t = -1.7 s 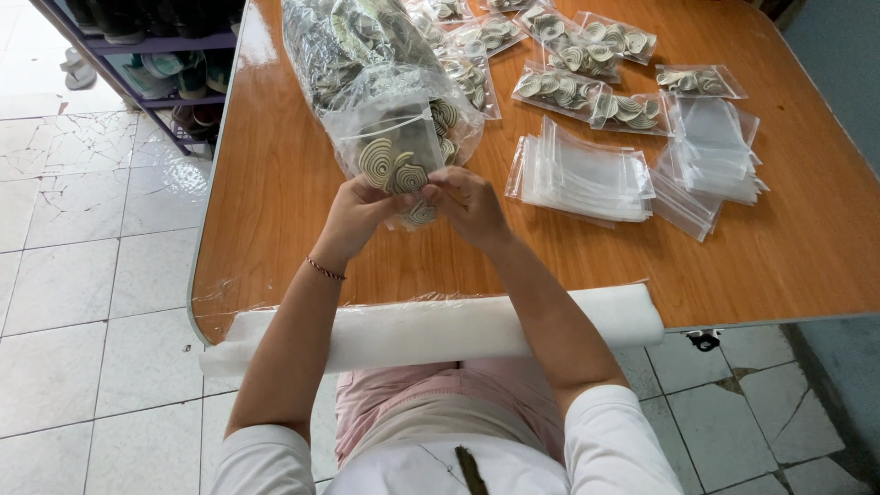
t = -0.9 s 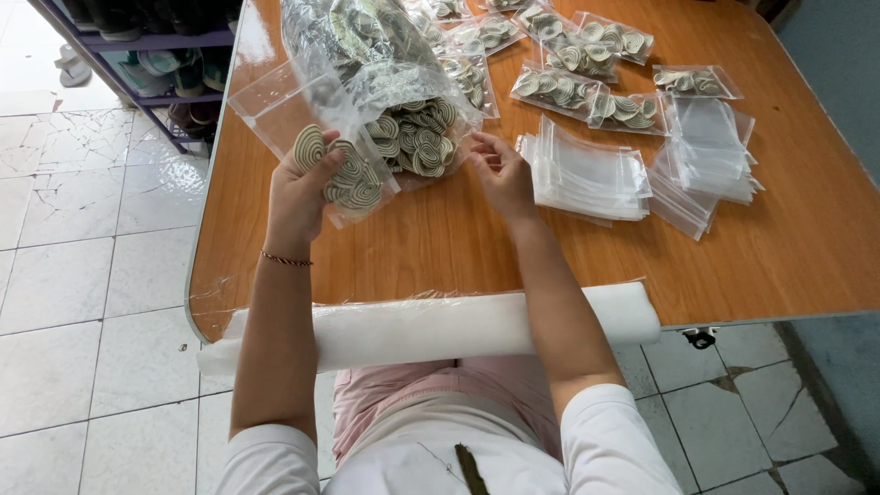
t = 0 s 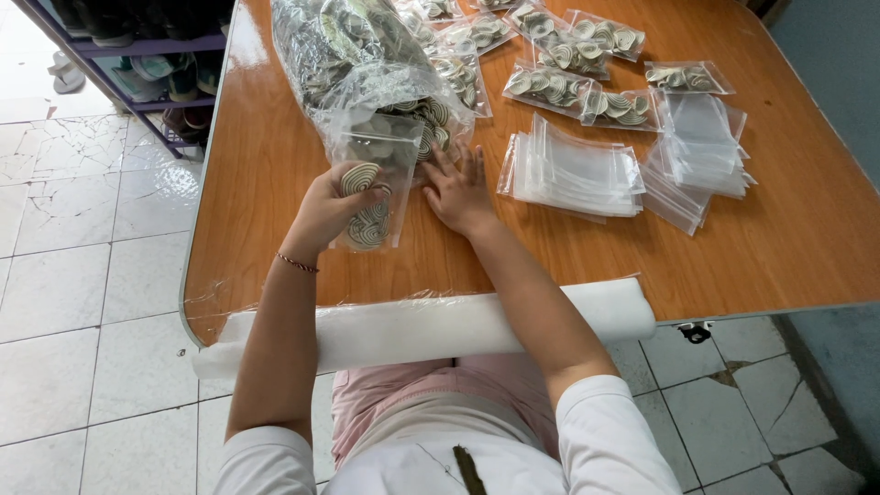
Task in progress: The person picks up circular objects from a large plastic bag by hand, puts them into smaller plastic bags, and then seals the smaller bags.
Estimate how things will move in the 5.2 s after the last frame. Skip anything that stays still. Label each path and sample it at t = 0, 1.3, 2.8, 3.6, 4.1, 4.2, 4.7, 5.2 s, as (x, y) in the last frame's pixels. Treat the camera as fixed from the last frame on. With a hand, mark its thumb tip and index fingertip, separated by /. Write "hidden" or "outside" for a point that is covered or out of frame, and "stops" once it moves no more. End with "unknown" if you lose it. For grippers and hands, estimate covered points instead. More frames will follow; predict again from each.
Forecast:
small zip bag of spiral chips: (375, 186) (384, 211) (396, 212) (394, 216) stops
round spiral chip: hidden (460, 150) (449, 175) (430, 195) (418, 200) (416, 201) stops
left hand: (388, 195)/(381, 171) (395, 232)/(389, 203) stops
right hand: (427, 192)/(424, 167) (458, 157)/(456, 148) (457, 188)/(442, 190) (443, 190)/(440, 183) (433, 195)/(429, 183) (433, 192)/(433, 183) (433, 202)/(439, 199) (436, 198)/(438, 198)

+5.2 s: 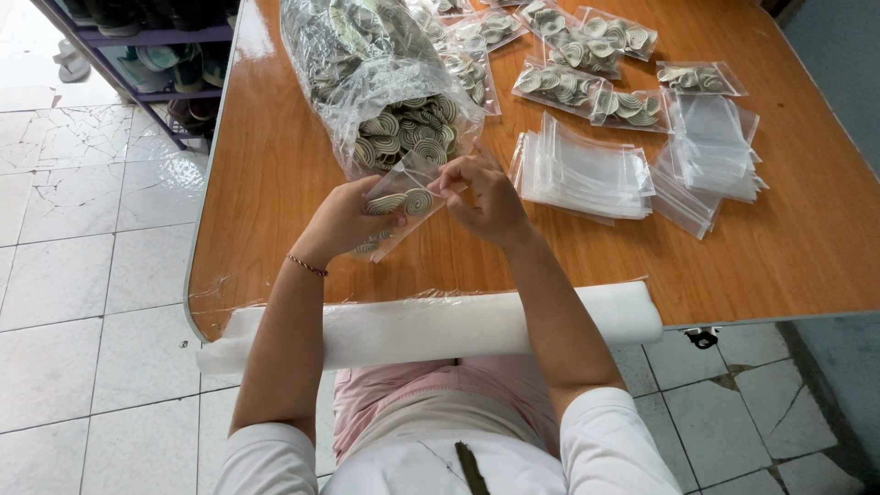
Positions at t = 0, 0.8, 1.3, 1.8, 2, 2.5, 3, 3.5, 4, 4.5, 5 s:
small zip bag of spiral chips: (395, 208) (355, 175) (376, 188) (368, 180) (362, 179) (363, 206) (379, 216) (379, 220) (382, 212) stops
round spiral chip: (417, 201) (371, 158) (393, 186) (379, 180) (373, 176) (378, 200) (388, 217) (392, 223) (395, 213) stops
round spiral chip: (428, 154) (428, 154) (426, 160) (424, 165) (418, 167) (464, 145) (454, 160) (446, 165) (450, 161) (432, 175) (429, 177)
left hand: (405, 226)/(398, 198) (372, 180)/(350, 161) (391, 203)/(375, 176) (381, 192)/(365, 173) (375, 190)/(360, 171) (381, 209)/(370, 188) (391, 225)/(385, 199) (398, 233)/(391, 207) (395, 223)/(393, 191) (397, 223)/(391, 197) (401, 225)/(395, 199)
right hand: (442, 193)/(444, 193) (439, 181)/(440, 155) (429, 176)/(429, 161) (422, 185)/(415, 175) (430, 178)/(425, 172) (469, 148)/(494, 118) (448, 160)/(455, 155) (443, 164)/(448, 159) (458, 161)/(463, 152) (439, 174)/(436, 162) (442, 171)/(442, 162)

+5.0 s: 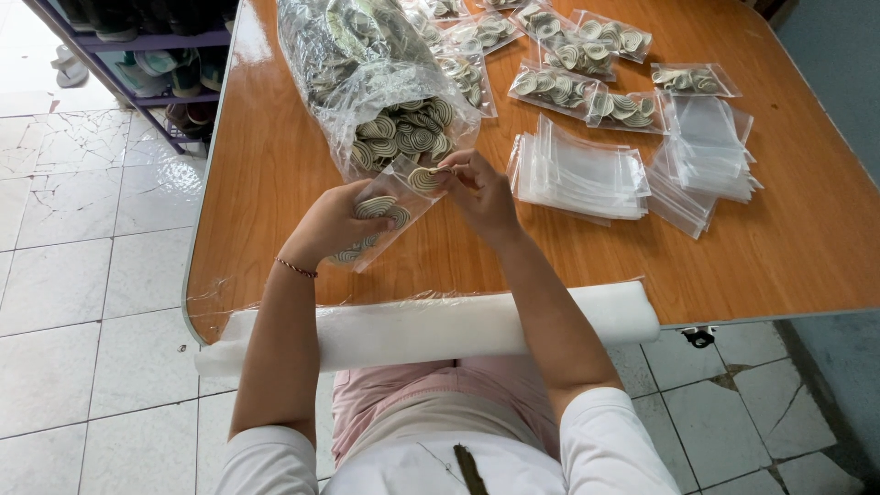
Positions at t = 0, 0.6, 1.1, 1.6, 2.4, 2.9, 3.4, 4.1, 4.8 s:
round spiral chip: (426, 179) (413, 187) (397, 202) (409, 209) (403, 221) (405, 214) (406, 216) (406, 219) (401, 209)
left hand: (399, 227)/(393, 201) (402, 231)/(396, 203) (409, 235)/(397, 208) (415, 226)/(404, 202) (412, 221)/(415, 196) (413, 198)/(413, 187) (413, 191)/(411, 188) (414, 195)/(412, 187) (392, 179)/(399, 173)
right hand: (440, 174)/(440, 165) (437, 184)/(435, 172) (418, 197)/(418, 182) (419, 203)/(421, 189) (420, 203)/(422, 199) (417, 195)/(420, 180) (418, 197)/(418, 189) (416, 196)/(416, 190) (436, 181)/(433, 184)

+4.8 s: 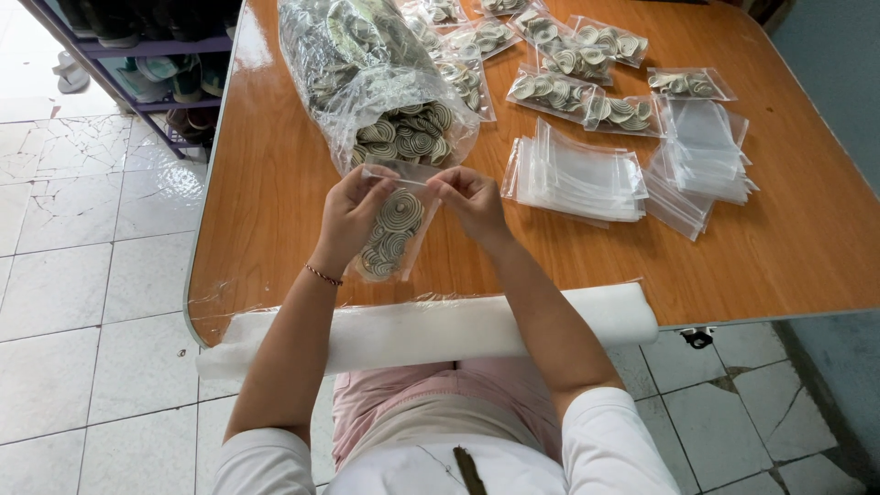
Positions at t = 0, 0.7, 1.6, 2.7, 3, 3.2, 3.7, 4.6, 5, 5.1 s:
small zip bag of spiral chips: (393, 223) (404, 226) (369, 191) (517, 83) (500, 96) stops
round spiral chip: (400, 212) (400, 209) (367, 174) hidden hidden hidden hidden hidden hidden hidden
empty clear zip bag: hidden hidden hidden hidden hidden (581, 176) (581, 176) (507, 118) (467, 159) (464, 167)
left hand: (391, 182)/(399, 176) (373, 172)/(396, 174) (321, 153)/(330, 156) (358, 161)/(343, 129) (360, 163)/(345, 129) (363, 162)/(346, 130) (367, 163)/(350, 131) (383, 172)/(331, 129) (412, 188)/(340, 126) (415, 192)/(361, 127)
right hand: (434, 184)/(432, 188) (430, 180)/(430, 185) (397, 238)/(397, 229) (516, 138)/(525, 127) (492, 149)/(508, 131) (511, 143)/(510, 129) (519, 156)/(545, 139) (512, 141)/(509, 140) (533, 135)/(525, 136) (526, 136)/(519, 135)

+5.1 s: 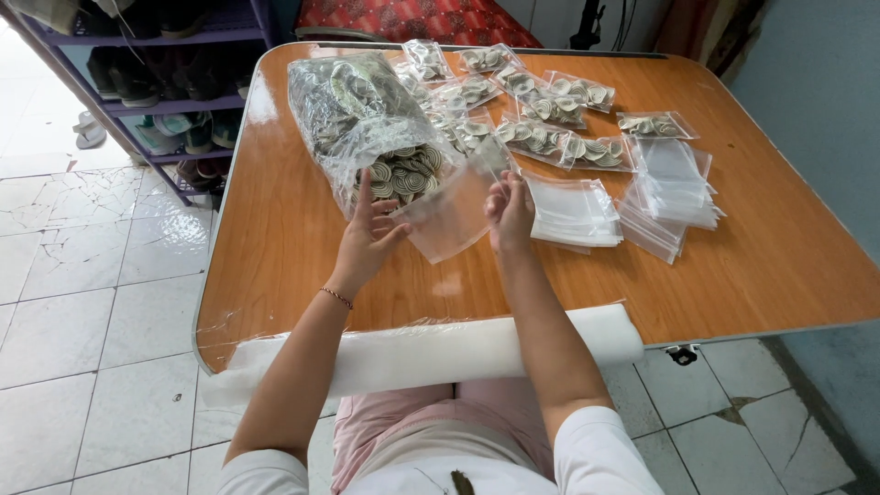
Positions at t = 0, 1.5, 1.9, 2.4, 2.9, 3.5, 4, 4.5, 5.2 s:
empty clear zip bag: (457, 205) (431, 198) (437, 200) (447, 210) (452, 210) (449, 214) (419, 193) (413, 195) (412, 205)
left hand: (412, 227)/(364, 171) (406, 223)/(401, 203) (405, 225)/(404, 208) (401, 229)/(398, 217) (401, 224)/(411, 214) (401, 221)/(400, 217) (359, 197)/(358, 202) (366, 198)/(363, 194) (354, 198)/(357, 194)
right hand: (511, 176)/(505, 175) (405, 236)/(404, 218) (412, 230)/(410, 220) (410, 232)/(418, 239) (417, 227)/(427, 236) (404, 239)/(414, 240) (471, 185)/(491, 158) (475, 181)/(469, 177) (469, 197)/(462, 205)

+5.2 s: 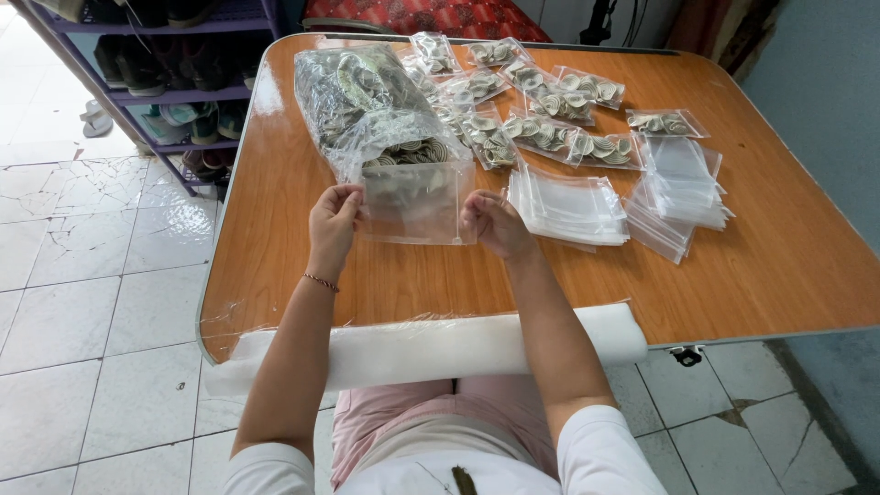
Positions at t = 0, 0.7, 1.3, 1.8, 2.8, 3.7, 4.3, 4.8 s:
empty clear zip bag: (417, 203) (411, 199) (402, 201) (400, 201) (393, 196) (376, 216) (361, 229) (366, 230)
left hand: (357, 195)/(361, 192) (364, 191)/(350, 181) (363, 199)/(338, 170) (345, 197)/(326, 166) (325, 189)/(319, 171) (385, 202)/(363, 198) (406, 232)/(395, 238) (405, 243)/(399, 254)
right hand: (474, 196)/(467, 204) (471, 199)/(469, 195) (460, 210)/(452, 203) (454, 213)/(451, 198) (451, 207)/(452, 203) (422, 233)/(414, 230) (410, 239)/(410, 237) (408, 246)/(417, 243)

